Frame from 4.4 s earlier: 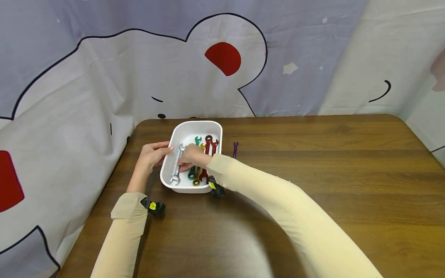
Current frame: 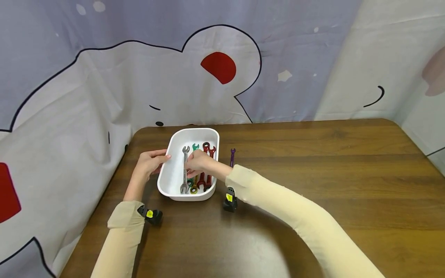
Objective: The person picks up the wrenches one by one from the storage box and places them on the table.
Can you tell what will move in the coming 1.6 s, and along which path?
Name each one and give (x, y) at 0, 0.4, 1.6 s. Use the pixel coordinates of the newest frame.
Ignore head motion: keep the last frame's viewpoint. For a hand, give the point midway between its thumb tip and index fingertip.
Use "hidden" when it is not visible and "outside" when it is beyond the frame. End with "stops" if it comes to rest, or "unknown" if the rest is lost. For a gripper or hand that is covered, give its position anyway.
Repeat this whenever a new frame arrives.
silver open-end wrench: (185, 169) (187, 170) (195, 166)
right hand: (184, 167) (186, 166) (193, 161)

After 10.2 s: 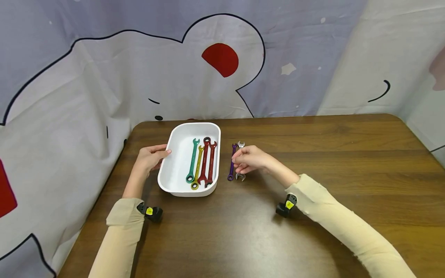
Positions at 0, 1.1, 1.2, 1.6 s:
right hand: (231, 161) (220, 152) (218, 152) (210, 150)

